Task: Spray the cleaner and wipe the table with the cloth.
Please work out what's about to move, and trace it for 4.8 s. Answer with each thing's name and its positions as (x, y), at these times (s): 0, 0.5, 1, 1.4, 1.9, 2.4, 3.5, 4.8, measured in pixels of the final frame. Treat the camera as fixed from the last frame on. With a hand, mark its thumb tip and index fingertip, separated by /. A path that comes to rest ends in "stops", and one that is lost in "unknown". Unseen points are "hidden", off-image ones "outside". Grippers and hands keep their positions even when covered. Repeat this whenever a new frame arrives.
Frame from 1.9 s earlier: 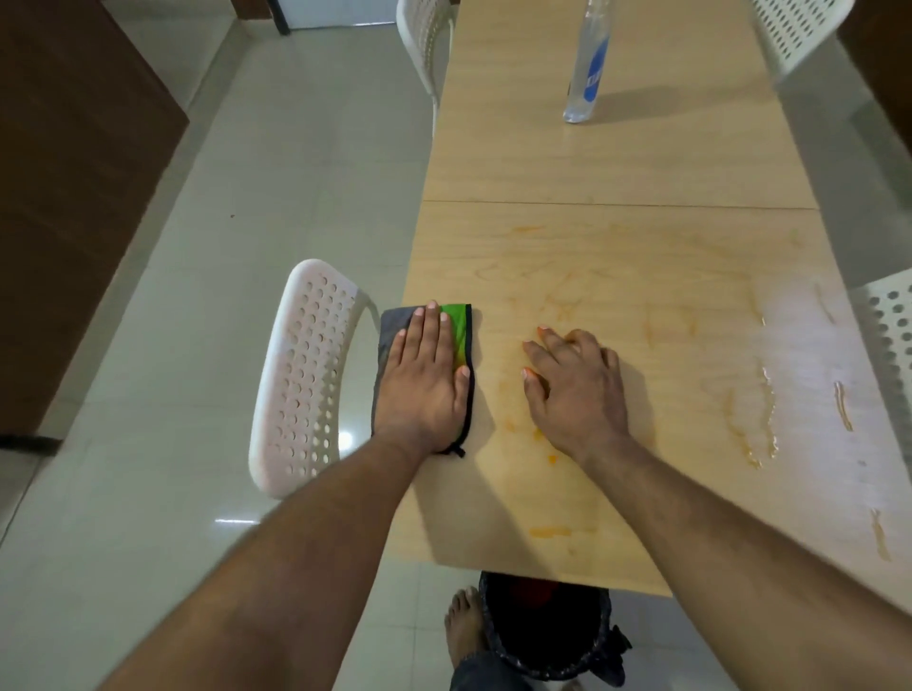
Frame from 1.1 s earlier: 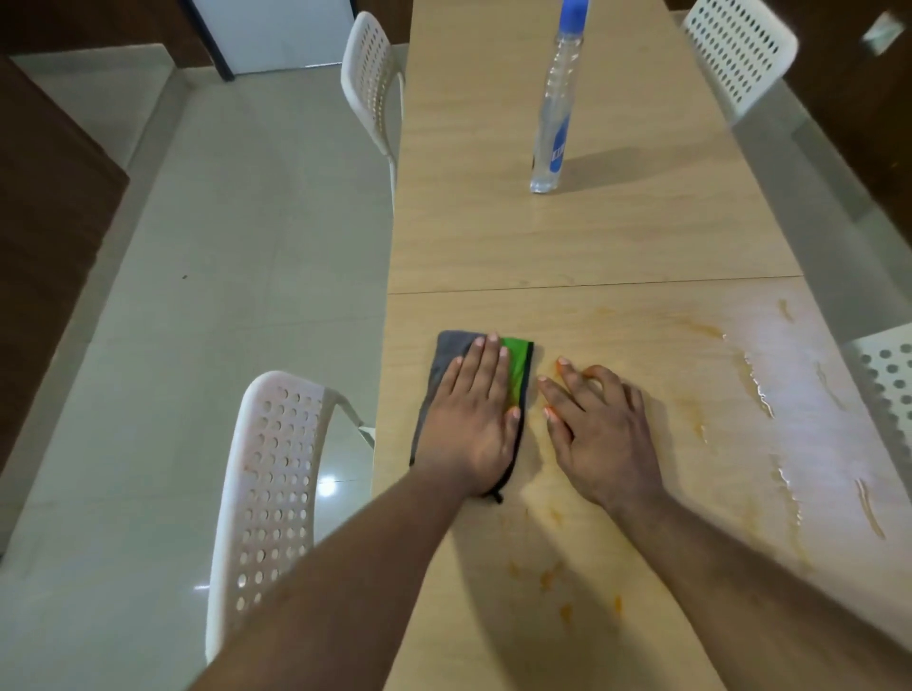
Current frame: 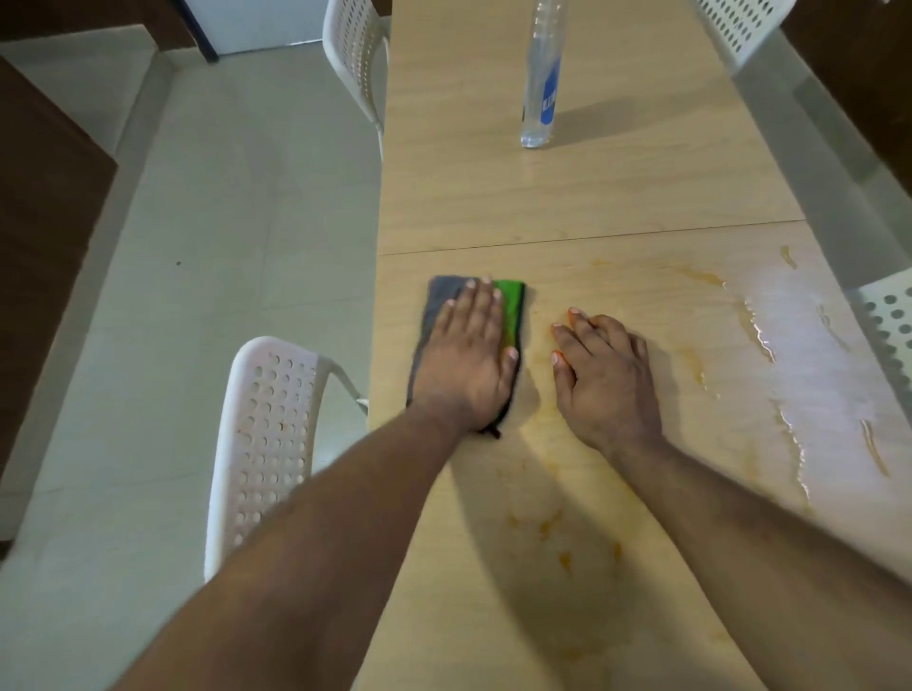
grey and green cloth: (467, 352) (429, 405) (425, 519) (498, 618) (456, 518) (455, 605) (499, 654) outside
left hand: (511, 342)/(488, 290) (471, 393)/(448, 337) (471, 515)/(456, 445) (550, 618)/(528, 536) (502, 507)/(462, 443) (497, 611)/(500, 530) (569, 523)/(581, 485) (604, 541)/(618, 467)
right hand: (560, 356)/(562, 330) (581, 437)/(574, 404) (611, 484)/(599, 442) (613, 488)/(601, 445) (615, 486)/(603, 443) (616, 489)/(605, 447) (473, 582)/(557, 575) (620, 640)/(719, 674)

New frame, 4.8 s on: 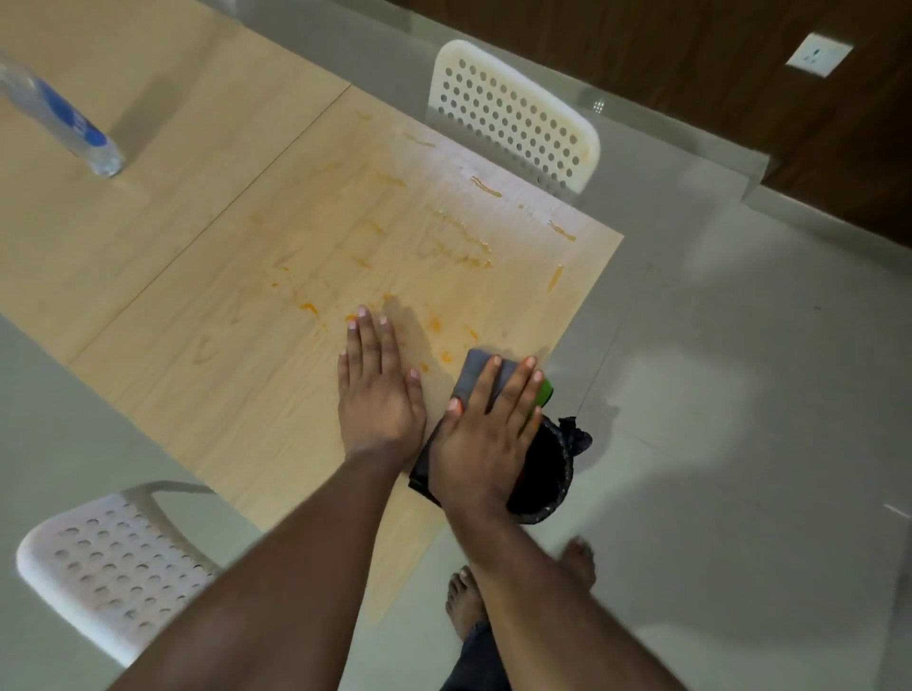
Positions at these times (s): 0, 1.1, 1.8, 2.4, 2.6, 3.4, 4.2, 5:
grey and green cloth: (482, 427) (575, 272) (587, 259) (571, 230) (579, 239) (566, 230) (486, 173) (429, 140)
left hand: (407, 367)/(374, 322) (452, 290)/(424, 254) (451, 289)/(421, 252) (455, 267)/(410, 250) (454, 265)/(408, 253) (451, 254)/(401, 249) (380, 197)/(329, 197) (378, 200)/(328, 199)
right hand: (461, 403)/(507, 362) (559, 249)/(599, 228) (563, 233)/(596, 203) (537, 215)/(542, 174) (545, 235)/(543, 189) (537, 220)/(511, 199) (456, 169)/(436, 138) (396, 133)/(377, 108)

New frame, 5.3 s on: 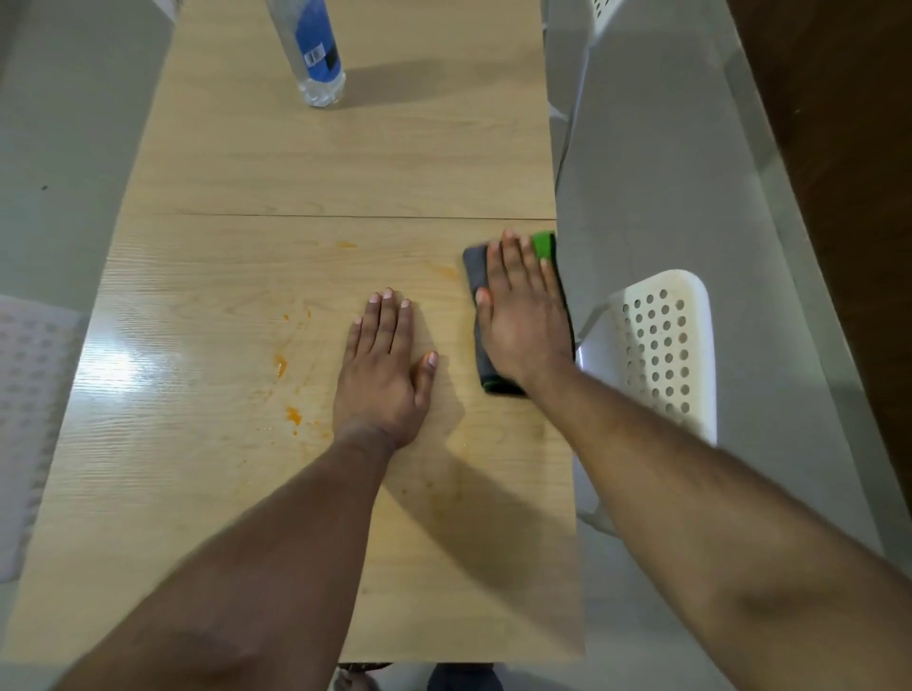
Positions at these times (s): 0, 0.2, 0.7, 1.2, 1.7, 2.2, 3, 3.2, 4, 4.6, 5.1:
grey and green cloth: (519, 313) (535, 389) (504, 348) (514, 358) (542, 516) (513, 618) (514, 511) (468, 492) (492, 412) (469, 349) (443, 284)
left hand: (426, 350)/(397, 300) (427, 350)/(398, 300) (424, 349)/(398, 301) (421, 349)/(398, 300) (396, 454)/(389, 392) (392, 456)/(384, 397) (387, 448)/(377, 392) (380, 451)/(376, 391) (367, 333)/(361, 279) stops
right hand: (487, 290)/(504, 243) (508, 369)/(515, 315) (473, 326)/(487, 273) (487, 330)/(509, 285) (514, 483)/(533, 425) (488, 591)/(505, 525) (489, 479)/(512, 426) (435, 467)/(454, 410) (465, 391)/(468, 337) (437, 329)/(440, 278) (407, 263)/(419, 215)

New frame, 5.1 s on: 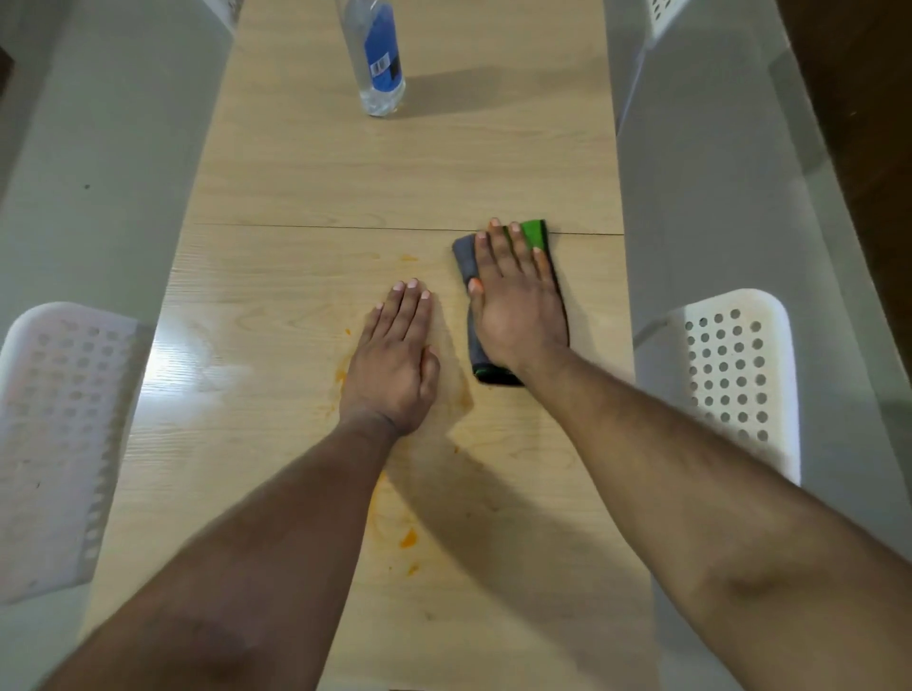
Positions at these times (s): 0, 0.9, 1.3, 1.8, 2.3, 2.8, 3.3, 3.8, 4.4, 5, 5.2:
grey and green cloth: (510, 302) (531, 556) (492, 496) (517, 546) (497, 596) (458, 505) (432, 361) (438, 284) (464, 344) (457, 516) (414, 505)
left hand: (428, 346)/(420, 292) (420, 392)/(413, 337) (381, 466)/(377, 406) (379, 469)/(374, 409) (382, 473)/(374, 409) (357, 362)/(350, 306) (357, 351)/(348, 301) (353, 349)/(342, 298) (345, 352)/(341, 303) (295, 472)/(299, 407) (287, 478)/(292, 415)
right hand: (475, 280)/(486, 231) (500, 530)/(502, 465) (457, 474)/(472, 415) (484, 513)/(507, 452) (470, 563)/(483, 499) (431, 481)/(436, 420) (398, 340)/(408, 287) (405, 257)/(418, 213) (434, 315)/(452, 271) (428, 487)/(441, 429) (378, 474)/(397, 417)

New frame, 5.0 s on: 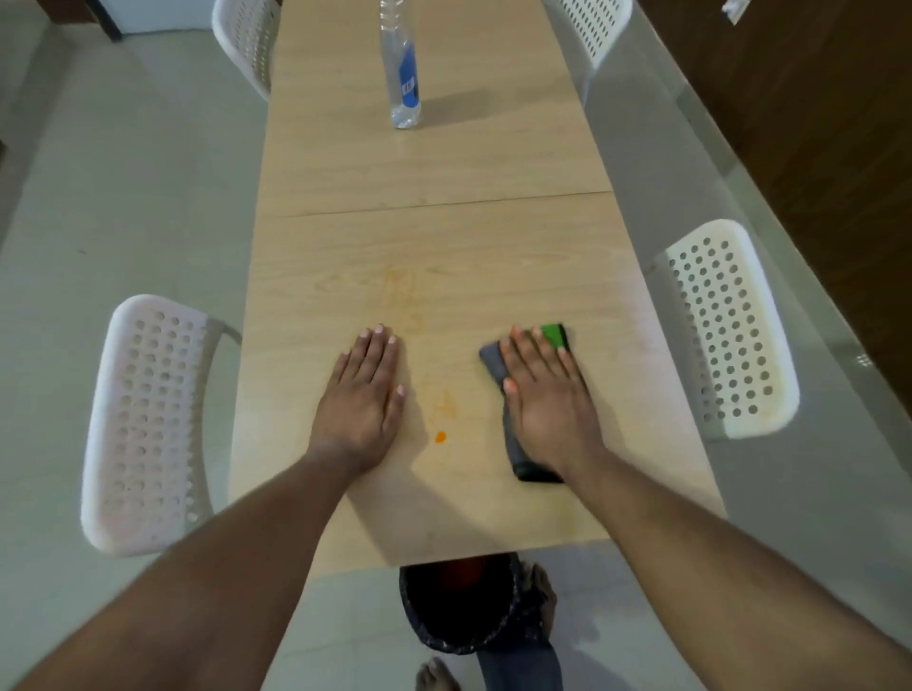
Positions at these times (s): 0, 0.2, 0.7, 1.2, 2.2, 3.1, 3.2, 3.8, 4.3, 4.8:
grey and green cloth: (536, 402) (498, 402) (505, 424) (490, 480) (438, 294) (408, 312) (428, 306) (404, 381) (409, 382) (418, 428)
left hand: (398, 384)/(389, 339) (392, 391)/(383, 347) (388, 389)/(379, 346) (384, 384)/(372, 346) (352, 286)/(339, 250) (343, 280)/(332, 242) (343, 278)/(333, 242) (337, 278)/(333, 251) (320, 377)/(311, 334) (304, 399)/(301, 357)
right hand: (510, 381)/(509, 338) (465, 378)/(472, 334) (476, 398)/(484, 354) (465, 466)/(461, 412) (410, 269)/(417, 235) (384, 304)/(379, 264) (406, 295)/(402, 257) (381, 369)/(376, 325) (377, 366)/(384, 321) (387, 404)/(399, 358)

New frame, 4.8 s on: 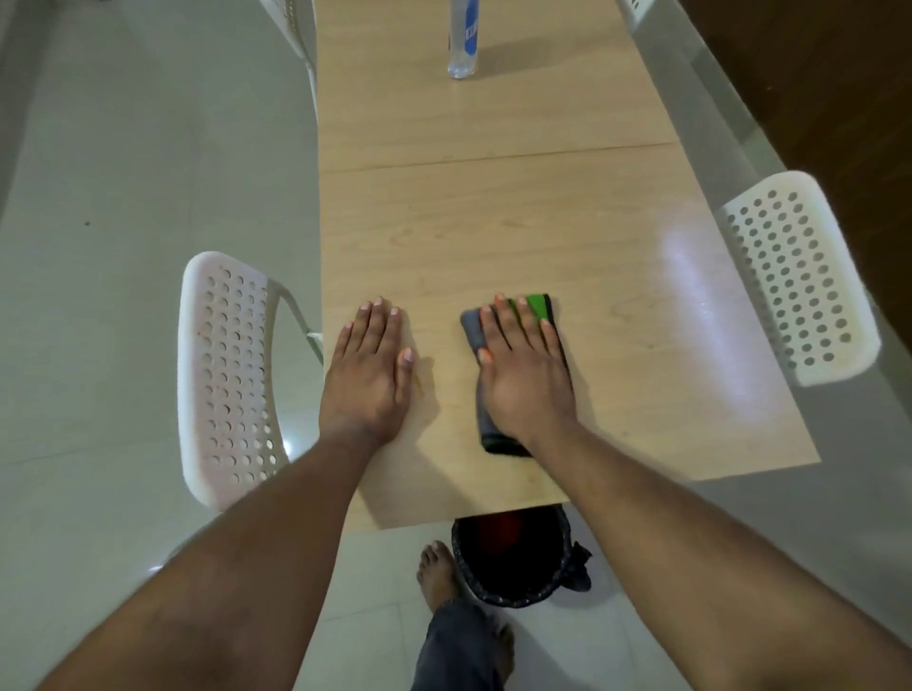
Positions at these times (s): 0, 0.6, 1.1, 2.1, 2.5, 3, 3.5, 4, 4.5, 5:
grey and green cloth: (516, 375) (514, 409) (452, 375) (434, 274) (431, 268) (431, 261) (405, 257) (394, 223) (367, 204) (355, 218)
left hand: (403, 347)/(391, 307) (399, 346)/(385, 310) (383, 253)/(365, 220) (388, 248)/(362, 217) (452, 252)/(438, 215) (455, 240)/(434, 210) (429, 241)/(409, 203) (415, 208)/(393, 178) (385, 187)/(357, 162) (371, 203)/(341, 177)
right hand: (486, 351)/(492, 306) (488, 390)/(489, 341) (429, 360)/(425, 314) (460, 235)/(461, 215) (465, 231)/(465, 217) (466, 228)/(466, 212) (460, 234)/(463, 211) (453, 241)/(454, 216) (435, 256)/(429, 227) (437, 253)/(433, 226)

